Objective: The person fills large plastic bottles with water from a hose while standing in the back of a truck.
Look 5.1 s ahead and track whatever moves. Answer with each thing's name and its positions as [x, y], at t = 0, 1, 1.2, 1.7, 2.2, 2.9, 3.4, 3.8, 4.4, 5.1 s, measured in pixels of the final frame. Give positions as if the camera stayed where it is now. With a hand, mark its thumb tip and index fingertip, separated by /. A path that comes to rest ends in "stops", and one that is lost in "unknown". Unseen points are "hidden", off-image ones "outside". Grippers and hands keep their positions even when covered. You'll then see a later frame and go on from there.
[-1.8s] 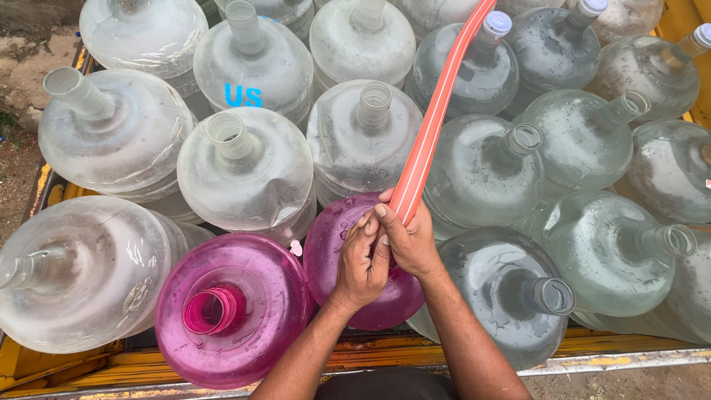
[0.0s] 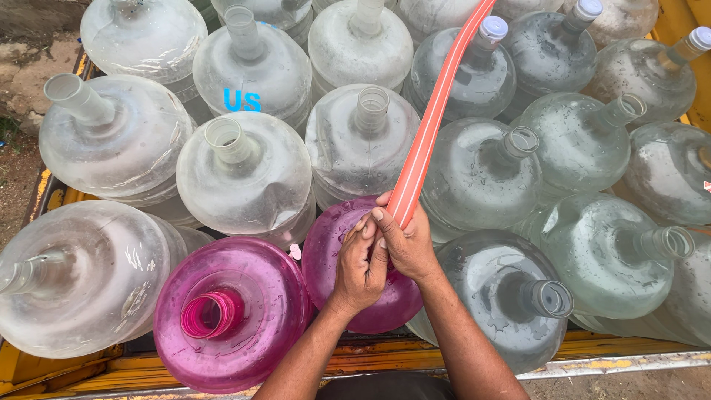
orange hose with white stripes: [431, 120] [429, 121] [429, 122] [429, 121] [430, 121] [429, 122] [430, 122] [430, 121] [431, 127] [453, 113]
left hand: [384, 237]/[382, 211] [383, 239]/[381, 211] [383, 239]/[381, 211] [383, 238]/[381, 210] [384, 238]/[380, 211] [383, 238]/[381, 209] [383, 239]/[380, 210] [383, 239]/[380, 211] [388, 241]/[393, 230] [387, 243]/[387, 225]
right hand: [377, 211]/[379, 201] [377, 211]/[380, 200] [377, 211]/[380, 201] [377, 211]/[380, 201] [377, 211]/[380, 201] [376, 211]/[379, 201] [376, 211]/[379, 200] [376, 211]/[380, 200] [458, 118]/[418, 122] [425, 182]/[402, 185]

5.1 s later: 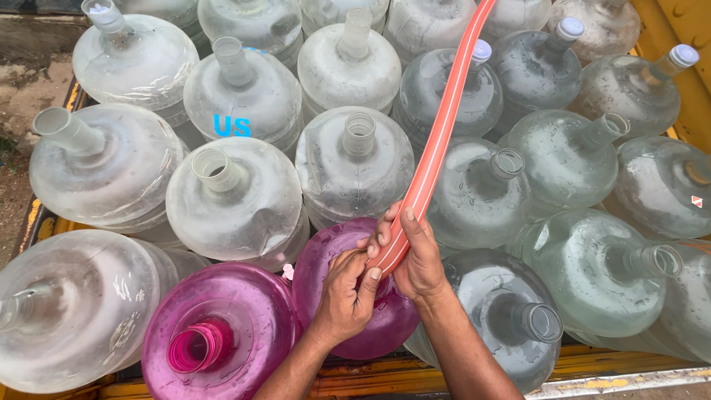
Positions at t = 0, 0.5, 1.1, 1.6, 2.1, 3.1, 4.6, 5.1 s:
orange hose with white stripes: [438, 142] [431, 150] [411, 155] [413, 170] [411, 157] stops
left hand: [375, 270]/[376, 251] [380, 276]/[375, 273] stops
right hand: [411, 210]/[389, 212] [384, 208]/[386, 225] [358, 257]/[353, 246] [369, 253]/[361, 244] stops

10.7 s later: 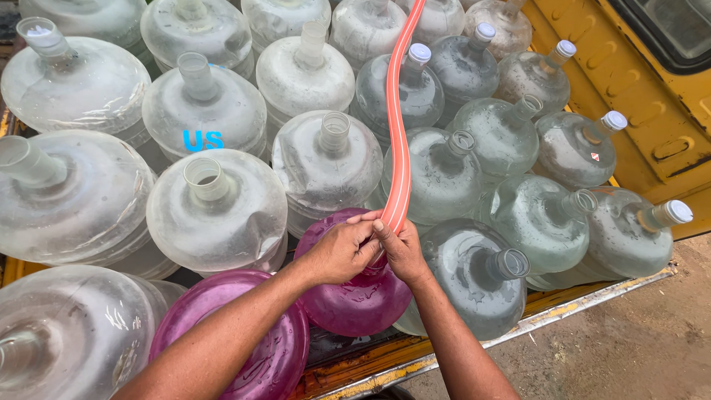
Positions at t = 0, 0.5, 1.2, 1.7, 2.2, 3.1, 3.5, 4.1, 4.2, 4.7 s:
right hand: [376, 221]/[362, 219] [376, 225]/[362, 217] [378, 222]/[360, 218] [378, 223]/[361, 220] [378, 223]/[361, 220] [379, 223]/[360, 220] [379, 222]/[361, 219] [381, 232]/[375, 191] [383, 238]/[381, 183] [376, 221]/[364, 213]

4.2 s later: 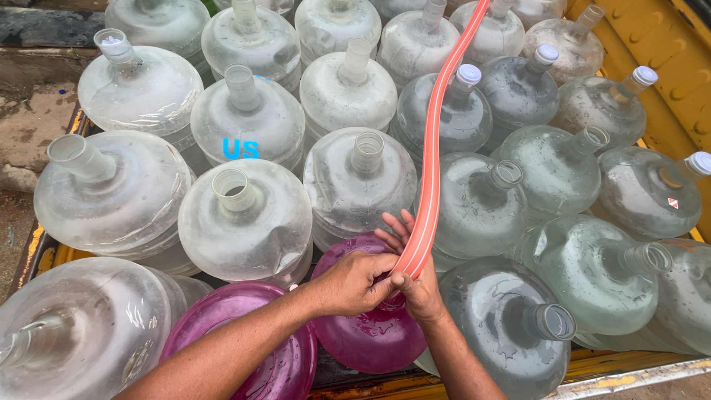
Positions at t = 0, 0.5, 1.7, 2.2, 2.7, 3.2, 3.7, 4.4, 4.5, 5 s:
left hand: [402, 283]/[402, 279] [398, 279]/[393, 277] [394, 276]/[394, 268] stops
right hand: [398, 276]/[405, 211] [395, 253]/[384, 242] [397, 245]/[384, 244] stops

